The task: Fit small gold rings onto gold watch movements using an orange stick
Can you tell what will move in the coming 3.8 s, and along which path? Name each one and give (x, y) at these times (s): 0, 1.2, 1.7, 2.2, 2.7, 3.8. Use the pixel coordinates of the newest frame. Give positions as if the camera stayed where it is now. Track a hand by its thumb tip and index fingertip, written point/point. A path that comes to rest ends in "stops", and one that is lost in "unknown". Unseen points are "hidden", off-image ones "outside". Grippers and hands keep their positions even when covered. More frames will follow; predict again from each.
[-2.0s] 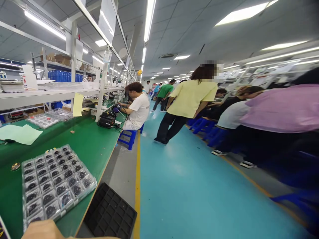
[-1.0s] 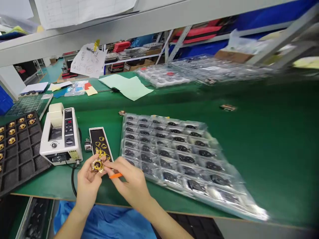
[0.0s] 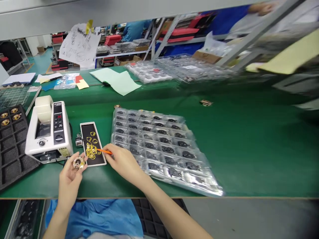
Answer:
orange stick: (105, 151) (157, 130) (143, 124) (108, 146) (106, 158) (100, 161)
gold watch case with movement: (78, 163) hidden hidden (87, 159) (90, 164) (90, 164)
right hand: (105, 154)/(102, 155) (160, 133)/(159, 127) (148, 127)/(144, 126) (96, 146)/(96, 151) (93, 160)/(95, 166) (96, 162)/(95, 166)

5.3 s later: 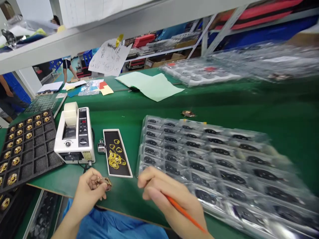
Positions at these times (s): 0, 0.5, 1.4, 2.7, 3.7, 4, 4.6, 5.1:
orange stick: (178, 208) (135, 192) (138, 198) (136, 196) (156, 197) (136, 197) (155, 194) (156, 193)
gold watch case with movement: (101, 183) (112, 178) (114, 183) (111, 192) (105, 179) (115, 184) (125, 181) (127, 181)
piece of clear tape: hidden hidden hidden hidden hidden hidden (82, 161) (73, 159)
left hand: (109, 182)/(102, 182) (116, 176)/(114, 168) (116, 183)/(116, 175) (123, 190)/(108, 194) (110, 176)/(110, 184) (110, 183)/(118, 177) (84, 168)/(89, 168) (76, 160)/(78, 167)
right hand: (139, 184)/(139, 199) (120, 176)/(115, 177) (121, 182)/(117, 180) (117, 185)/(130, 204) (133, 180)/(138, 202) (120, 181)/(120, 196) (134, 182)/(137, 196) (135, 181)/(140, 195)

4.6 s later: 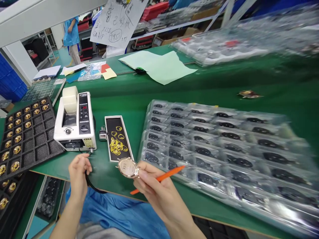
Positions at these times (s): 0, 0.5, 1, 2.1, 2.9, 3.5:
orange stick: (159, 179) (160, 178) (166, 179) (167, 184) (168, 183) (146, 180)
gold watch case with movement: (128, 167) (129, 167) (133, 169) (129, 176) (131, 182) (115, 192)
piece of clear tape: (82, 149) (73, 147) (108, 163) (128, 175) (132, 184) hidden
left hand: (85, 156)/(89, 156) (77, 149)/(79, 155) (105, 159)/(103, 173) (126, 176)/(121, 188) (131, 182)/(135, 177) (138, 210)/(138, 187)
right hand: (137, 168)/(139, 181) (139, 167)/(142, 180) (145, 169)/(143, 179) (138, 178)/(137, 186) (142, 181)/(143, 190) (127, 191)/(126, 196)

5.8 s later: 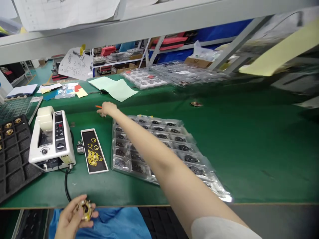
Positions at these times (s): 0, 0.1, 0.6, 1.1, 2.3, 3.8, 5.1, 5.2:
orange stick: (99, 107) (100, 98) (133, 193) (132, 200) (134, 198) (111, 184) (118, 158) (132, 137)
gold watch case with movement: (103, 114) (127, 112) stops
gold watch case with movement: hidden (86, 198) (90, 174) (94, 180) (94, 180) (93, 179) (83, 186) (81, 185)
right hand: (97, 109)/(101, 108) (99, 102)/(101, 106) (114, 184)/(106, 190) (113, 196)/(103, 199) (112, 185)/(103, 184) (100, 185)/(101, 192) (115, 157)/(109, 157) (135, 139)/(125, 140)

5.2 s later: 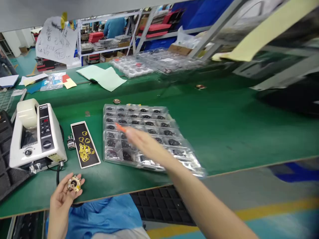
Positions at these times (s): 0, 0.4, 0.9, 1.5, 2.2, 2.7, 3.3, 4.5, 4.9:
orange stick: (122, 128) (148, 106) (136, 127) (108, 176) (100, 165) (95, 158) (95, 158) (92, 157) (87, 163)
gold watch case with movement: (74, 184) (77, 184) (79, 186) (82, 175) (80, 170) (81, 166) stops
small grey protective film: hidden hidden hidden (89, 178) (84, 169) (81, 165) (82, 166) hidden hidden
left hand: (75, 186)/(72, 175) (77, 185)/(75, 174) (80, 186)/(79, 174) (88, 183)/(86, 171) (81, 174)/(77, 159) (81, 169)/(78, 155) (82, 168)/(79, 154) (82, 163)/(80, 158) (81, 165)/(82, 165)
right hand: (124, 130)/(115, 131) (148, 108)/(145, 109) unknown

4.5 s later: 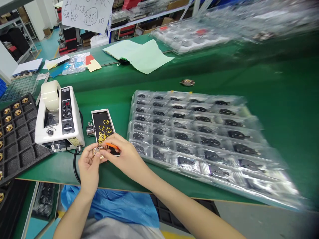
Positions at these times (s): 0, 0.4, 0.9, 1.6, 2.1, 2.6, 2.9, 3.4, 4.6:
orange stick: (113, 146) (106, 151) (107, 171) (116, 179) (116, 179) (116, 179) (126, 167) (118, 170) (130, 165)
gold watch case with movement: (99, 152) (98, 152) (95, 164) (96, 166) (98, 167) (97, 165) (96, 171) (96, 173) (108, 162)
left hand: (101, 150)/(98, 144) (100, 152)/(101, 152) (101, 162)/(99, 166) (104, 166)/(101, 157) (103, 166)/(102, 158) (101, 165)/(100, 159) (103, 165)/(96, 167) (107, 171)/(100, 172) (56, 149)/(61, 150)
right hand: (103, 150)/(102, 150) (104, 151)/(104, 154) (103, 161)/(99, 162) (105, 165)/(97, 163) (106, 166)/(97, 164) (104, 166)/(99, 165) (108, 160)/(107, 166) (101, 165)/(115, 180) (116, 162)/(120, 170)

